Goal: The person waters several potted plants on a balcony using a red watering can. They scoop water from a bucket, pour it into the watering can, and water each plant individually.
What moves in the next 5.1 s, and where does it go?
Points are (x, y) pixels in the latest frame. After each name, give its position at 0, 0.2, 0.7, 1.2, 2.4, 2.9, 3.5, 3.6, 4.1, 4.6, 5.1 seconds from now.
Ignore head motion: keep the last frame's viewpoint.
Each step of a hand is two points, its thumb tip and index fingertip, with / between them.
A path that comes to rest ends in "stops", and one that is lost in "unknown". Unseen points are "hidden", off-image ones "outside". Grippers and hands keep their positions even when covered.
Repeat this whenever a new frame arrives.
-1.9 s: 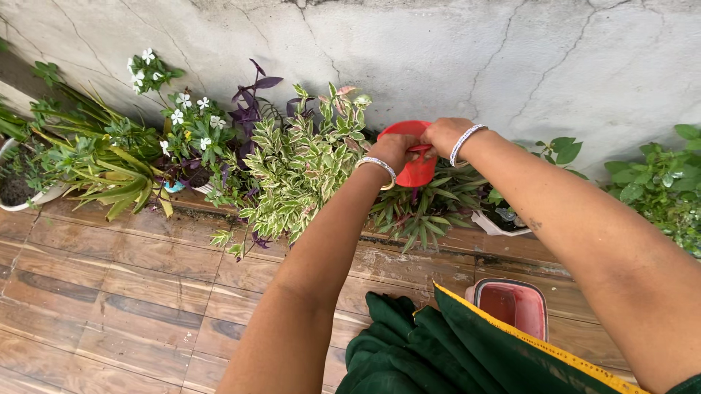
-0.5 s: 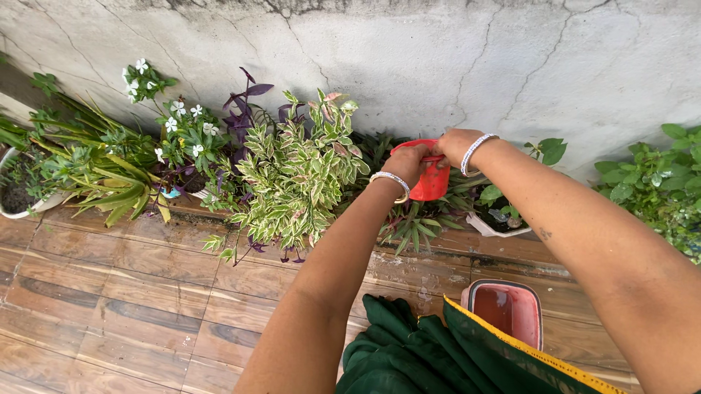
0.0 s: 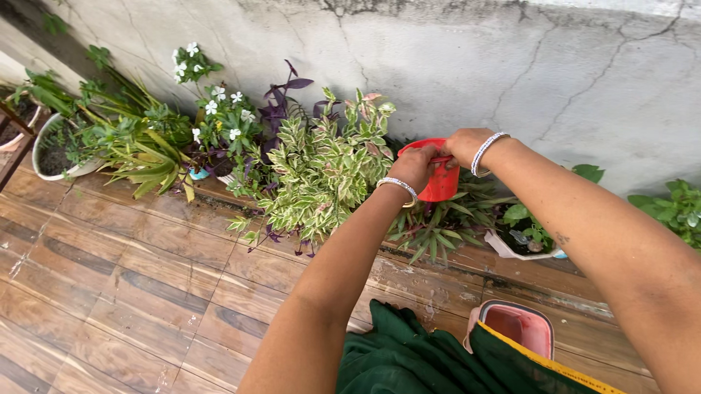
red plastic mug: (433, 171) (407, 155) (357, 144) (348, 141) (353, 139) (350, 135) (350, 134) (352, 134) (353, 136) (353, 138) (358, 140)
left hand: (433, 166)/(433, 159) (406, 151)/(407, 143) (351, 125)/(351, 119) (343, 123)/(340, 120) (345, 122)/(342, 118) (343, 118)/(340, 113) (341, 119)/(339, 113) (342, 119)/(339, 114) (344, 121)/(340, 118) (345, 123)/(342, 120) (351, 123)/(349, 119)
right hand: (450, 168)/(449, 163) (423, 154)/(423, 145) (366, 128)/(360, 120) (358, 119)/(350, 116) (360, 117)/(349, 114) (356, 111)/(343, 109) (356, 110)/(345, 108) (356, 111)/(345, 108) (359, 112)/(347, 112) (357, 117)/(347, 115) (364, 117)/(356, 115)

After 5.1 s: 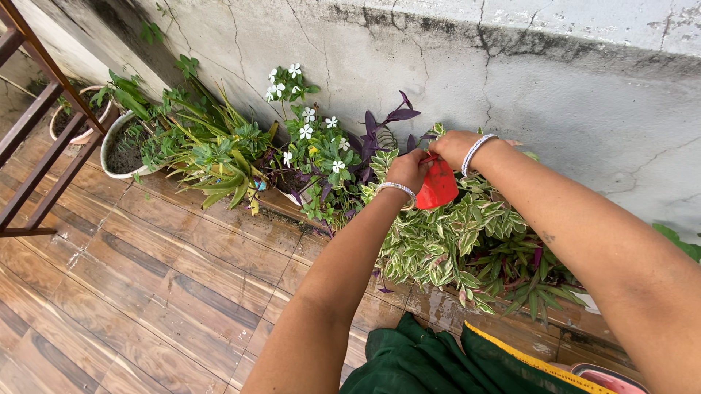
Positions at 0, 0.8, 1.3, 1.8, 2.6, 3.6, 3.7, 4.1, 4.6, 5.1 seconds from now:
red plastic mug: (436, 182) (437, 184) (413, 178) (370, 139) (371, 127) (371, 126) (369, 120) (372, 120) (381, 114) (375, 111)
left hand: (431, 164)/(427, 158) (432, 167)/(430, 160) (408, 165)/(409, 156) (361, 120)/(361, 114) (358, 109)/(359, 107) (359, 108)/(359, 107) (357, 103)/(356, 102) (362, 102)/(362, 101) (371, 96)/(371, 95) (364, 93)/(362, 92)
right hand: (447, 159)/(436, 155) (450, 163)/(437, 158) (427, 160)/(416, 154) (370, 145)/(364, 105) (368, 135)/(362, 88) (371, 128)/(359, 83) (370, 126)/(359, 79) (367, 126)/(365, 74) (377, 122)/(382, 69) (373, 123)/(374, 68)

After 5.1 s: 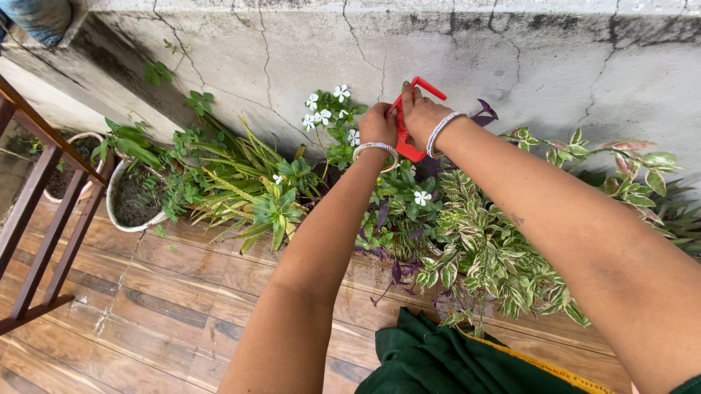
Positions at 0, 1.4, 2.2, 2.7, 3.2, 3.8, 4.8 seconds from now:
red plastic mug: (411, 129) (399, 122) (537, 256) (618, 374) outside outside (509, 341)
left hand: (394, 110)/(390, 109) (383, 109)/(380, 109) (532, 243)/(533, 236) (616, 366)/(621, 360) outside outside (520, 336)/(516, 334)
right hand: (412, 143)/(408, 82) (413, 139)/(406, 96) (523, 277)/(578, 244) outside outside outside (513, 354)/(514, 347)

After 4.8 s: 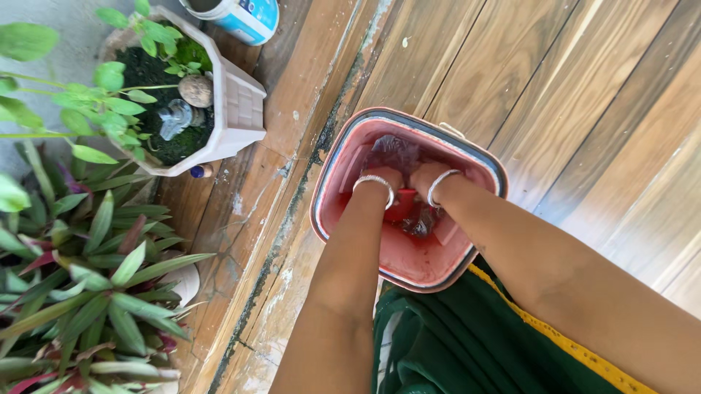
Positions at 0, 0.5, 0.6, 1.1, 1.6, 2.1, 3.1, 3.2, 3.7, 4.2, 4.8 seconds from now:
red plastic mug: (403, 201) (436, 180) (434, 194) outside outside outside outside outside outside outside outside
left hand: (396, 185)/(396, 184) (435, 242)/(433, 240) (441, 279)/(439, 261) outside outside outside outside outside outside outside outside
right hand: (422, 200)/(418, 188) (466, 230)/(473, 227) (478, 250)/(483, 242) outside outside outside outside outside outside outside outside

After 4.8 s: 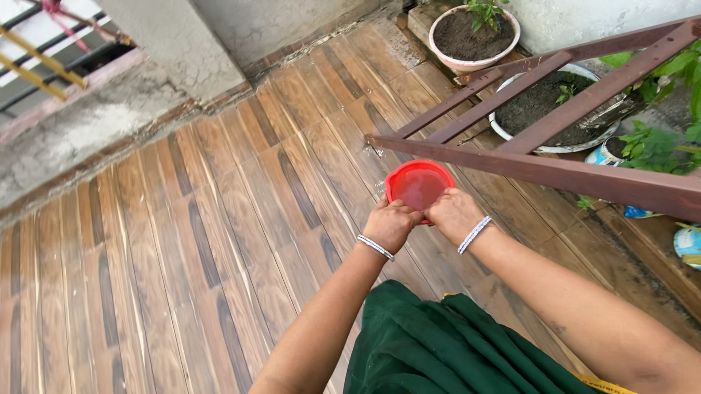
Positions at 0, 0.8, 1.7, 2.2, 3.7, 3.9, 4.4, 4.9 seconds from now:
red plastic mug: (421, 190) (402, 121) (391, 52) (384, 37) outside (425, 18) (437, 15) (450, 26)
left hand: (413, 221)/(418, 220) (389, 144)/(398, 142) (368, 67)/(377, 72) (356, 43)/(362, 47) (397, 1)/(400, 6) (402, 14)/(406, 19) (420, 12)/(419, 14) (437, 23)/(438, 27)
right hand: (431, 216)/(439, 218) (407, 148)/(412, 152) (385, 79)/(387, 86) (373, 54)/(374, 60) (409, 17)/(406, 27) (413, 38)/(411, 45) (428, 38)/(425, 44) (447, 44)/(445, 50)

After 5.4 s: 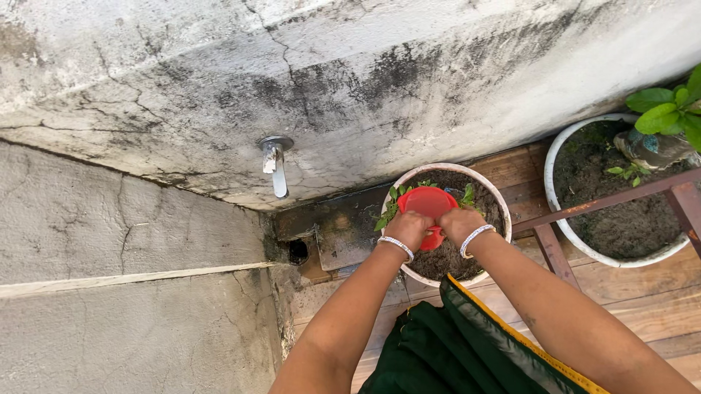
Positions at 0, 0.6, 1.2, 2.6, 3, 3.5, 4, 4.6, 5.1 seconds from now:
red plastic mug: (427, 213) (435, 226) (461, 237) (488, 227) (484, 224) (496, 225) (488, 228) (487, 219) (512, 214)
left hand: (429, 231)/(427, 229) (430, 240)/(434, 241) (458, 253)/(461, 253) (491, 243)/(491, 239) (486, 246)/(490, 238) (498, 240)/(501, 235) (496, 242)/(494, 237) (492, 240)/(494, 234) (507, 236)/(514, 229)
right hand: (448, 229)/(446, 227) (458, 239)/(452, 238) (485, 257)/(477, 252) (512, 242)/(506, 239) (506, 240)/(501, 239) (522, 237)/(513, 234) (511, 231)/(510, 231) (510, 233)/(506, 231) (527, 233)/(525, 231)

